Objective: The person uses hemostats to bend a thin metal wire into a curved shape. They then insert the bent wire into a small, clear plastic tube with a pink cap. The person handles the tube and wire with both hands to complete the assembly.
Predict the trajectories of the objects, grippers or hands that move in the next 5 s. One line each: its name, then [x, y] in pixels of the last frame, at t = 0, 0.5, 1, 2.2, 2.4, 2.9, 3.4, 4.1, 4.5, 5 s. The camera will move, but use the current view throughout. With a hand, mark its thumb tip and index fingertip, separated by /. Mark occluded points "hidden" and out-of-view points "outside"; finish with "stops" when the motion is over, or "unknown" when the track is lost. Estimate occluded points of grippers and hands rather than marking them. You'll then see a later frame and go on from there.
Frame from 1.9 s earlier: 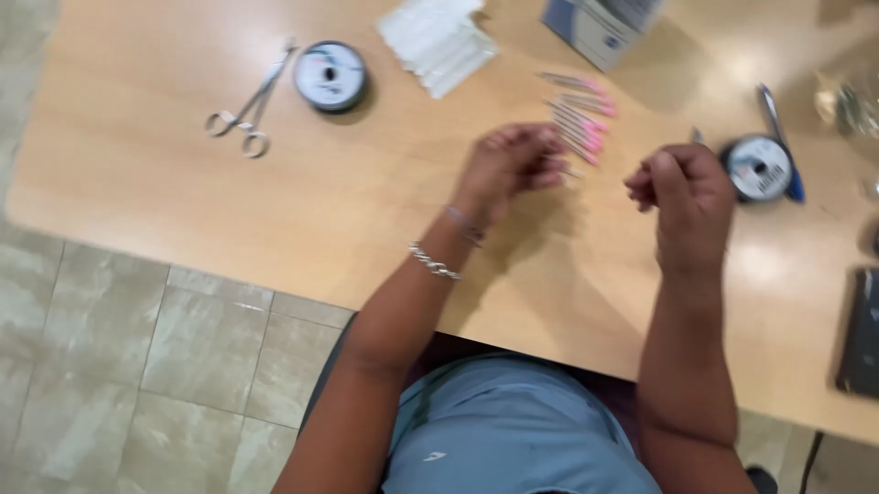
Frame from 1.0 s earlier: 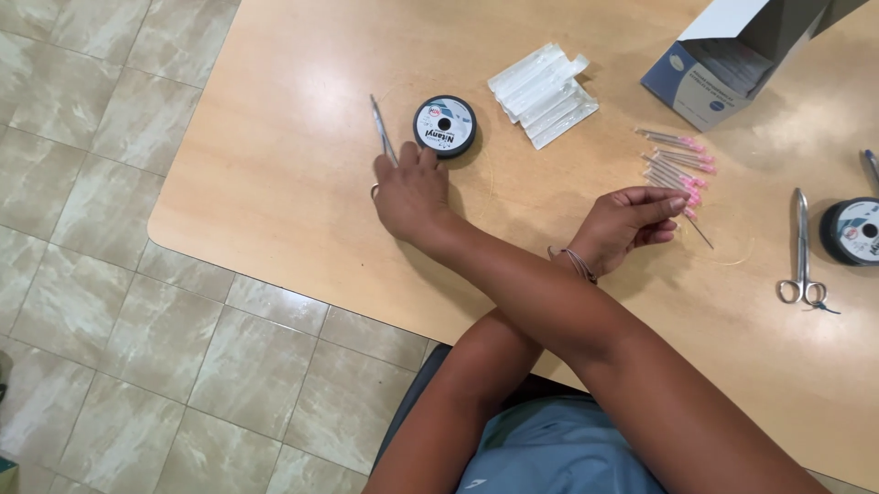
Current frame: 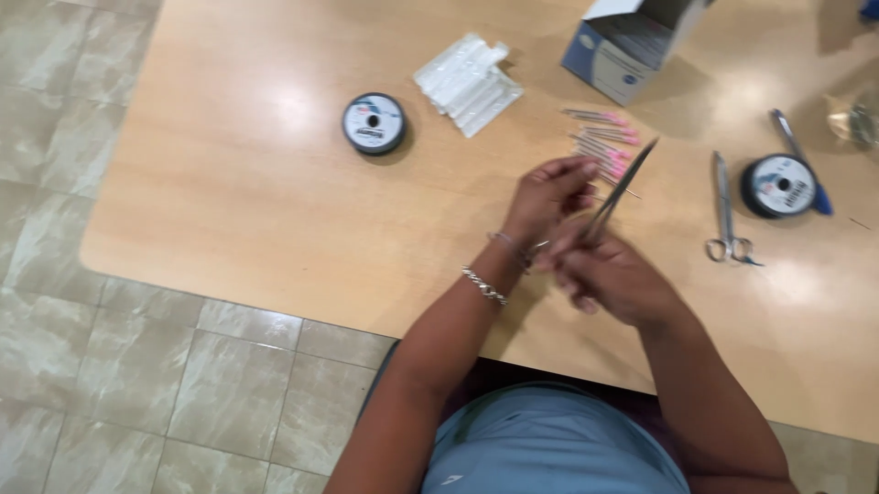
curved steel hemostat: [606, 209] [684, 175] [676, 185] [599, 216] [606, 212] [604, 205] stops
thin metal needle: [625, 188] [572, 127] [574, 128] [609, 141] [629, 165] [619, 158] [620, 160] [624, 159] stops
pink plastic needle hub: [596, 170] [543, 134] [546, 137] [581, 150] [600, 166] [596, 161] [596, 162] [592, 166] [599, 164] [600, 164]
left hand: [596, 168]/[592, 160] [539, 135]/[536, 127] [542, 136]/[540, 130] [573, 153]/[571, 146] [593, 166]/[589, 160] [590, 163]/[586, 159] [583, 160]/[587, 155] [567, 156]/[586, 151] [562, 150]/[584, 146] [591, 165]/[592, 162]
right hand: [561, 256]/[555, 248] [677, 219]/[668, 168] [657, 229]/[629, 185] [565, 276]/[576, 268] [571, 266]/[578, 261] [572, 256]/[587, 259] [571, 251]/[597, 257] stops

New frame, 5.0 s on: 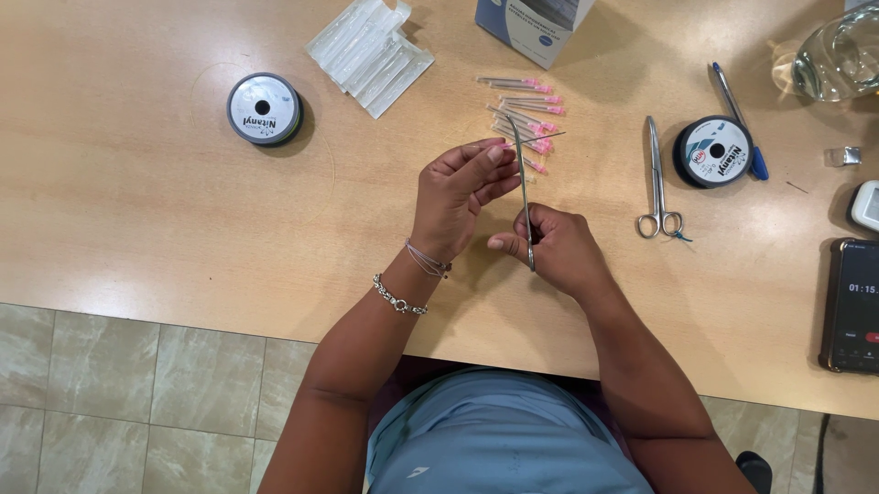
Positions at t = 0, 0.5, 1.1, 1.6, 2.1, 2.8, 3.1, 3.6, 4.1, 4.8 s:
curved steel hemostat: [523, 191] [518, 197] [516, 197] [517, 198] [517, 197] [511, 200] [512, 195] [529, 207] [626, 165] [603, 168]
thin metal needle: [541, 137] [537, 142] [532, 139] [530, 142] [531, 141] [522, 145] [512, 153] [534, 147] [492, 108] [524, 166]
pink plastic needle hub: [508, 147] [505, 151] [502, 150] [502, 153] [502, 149] [494, 152] [497, 156] [508, 152] [465, 128] [504, 156]
left hand: [497, 150]/[501, 143] [498, 153]/[501, 154] [502, 151]/[503, 157] [498, 151]/[500, 159] [496, 147]/[501, 153] [491, 151]/[495, 158] [491, 153]/[496, 160] [496, 151]/[506, 151] [454, 130]/[471, 126] [492, 155]/[510, 157]
right hand: [490, 238]/[522, 244] [491, 247]/[517, 251] [489, 245]/[514, 251] [489, 248]/[516, 251] [486, 242]/[514, 253] [489, 248]/[506, 260] [490, 236]/[524, 237] [488, 260]/[509, 244] [584, 221]/[645, 171] [585, 175]/[609, 149]

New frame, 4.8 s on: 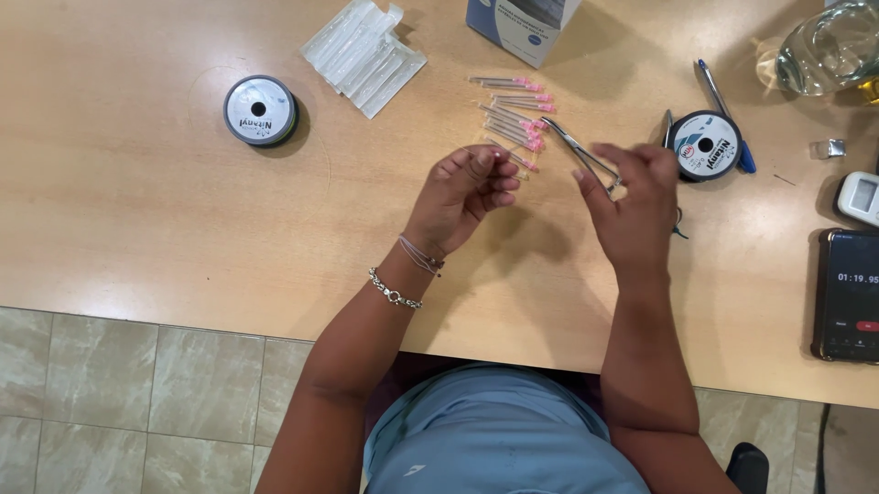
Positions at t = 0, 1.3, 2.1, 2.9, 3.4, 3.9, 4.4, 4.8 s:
thin metal needle: [516, 163] hidden [539, 163] [524, 189] [529, 202] [538, 207] [535, 213] [536, 214]
pink plastic needle hub: [496, 154] hidden hidden [359, 124] stops
left hand: [485, 152]/[502, 154] [258, 93]/[264, 92] [395, 104]/[360, 77] [518, 188]/[509, 190] [530, 201]/[529, 198] [534, 208]/[536, 202] stops
right hand: [577, 171]/[599, 146] [878, 193]/[874, 193] [564, 158]/[565, 174] [527, 187]/[540, 158] [556, 174]/[541, 169] [556, 177]/[550, 181] [553, 180]/[551, 188] [545, 185]/[546, 194]

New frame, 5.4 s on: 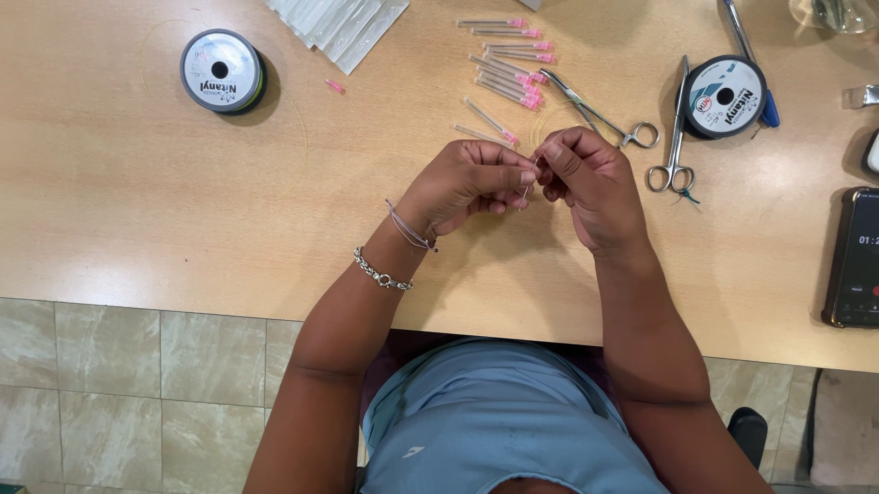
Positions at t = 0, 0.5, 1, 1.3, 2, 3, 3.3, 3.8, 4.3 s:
curved steel hemostat: [593, 117] [593, 117] [593, 117] [593, 117] [593, 117] [594, 154] [610, 160] [619, 201] [596, 210]
thin metal needle: [529, 184] [530, 181] [526, 170] [496, 148] hidden [500, 124] [524, 131] [563, 155] [590, 177]
thin yellow nylon thread: [536, 132] [534, 130] hidden hidden hidden [494, 71] [515, 74] [552, 81] [588, 87]
left hand: [532, 179]/[533, 169] [533, 177]/[532, 169] [522, 167]/[524, 159] [499, 129]/[502, 118] [485, 50]/[484, 44] [497, 106]/[503, 99] [520, 123]/[525, 116] [562, 148]/[565, 137] [583, 177]/[584, 168]
right hand: [549, 144]/[546, 154] [553, 137]/[548, 147] [558, 143]/[546, 136] [556, 210]/[549, 197] [620, 186]/[627, 162] [604, 205]/[638, 177] [615, 215]/[640, 195] [616, 257]/[571, 235] [642, 279]/[552, 262]

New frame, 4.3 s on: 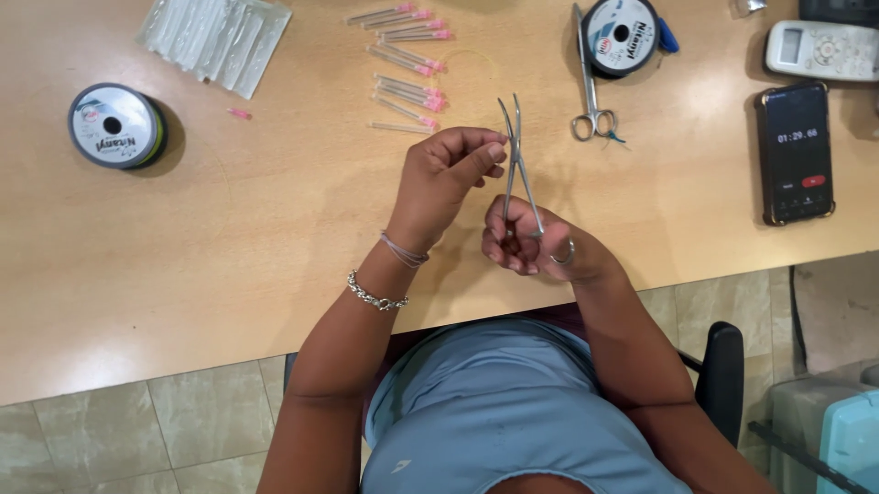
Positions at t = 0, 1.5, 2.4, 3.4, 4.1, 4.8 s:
thin yellow nylon thread: [478, 58] hidden hidden hidden hidden [533, 135]
right hand: [574, 231]/[495, 236] [604, 200]/[523, 236] [599, 197]/[526, 236] [574, 196]/[525, 238] [611, 187]/[520, 238] [593, 186]/[523, 235]

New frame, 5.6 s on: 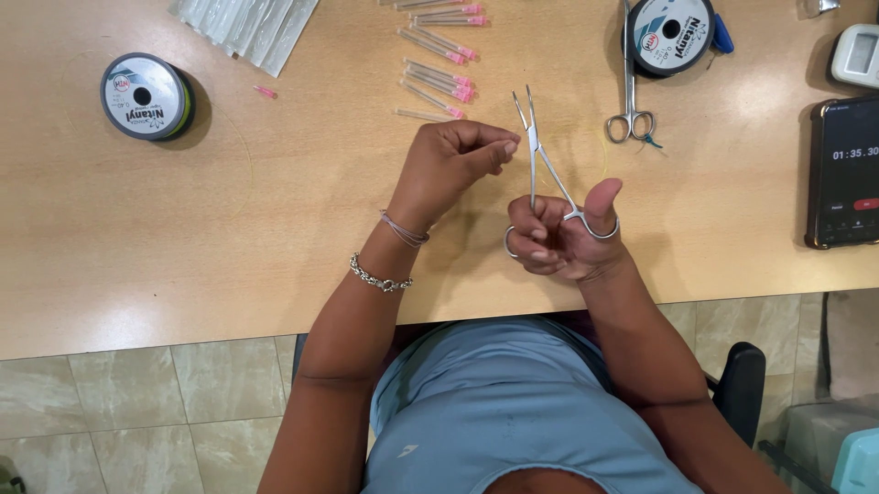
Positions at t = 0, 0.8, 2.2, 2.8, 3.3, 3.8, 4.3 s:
thin yellow nylon thread: [599, 130] [552, 105] stops
right hand: [624, 185]/[541, 230] [611, 188]/[532, 235] [588, 192]/[546, 241] stops

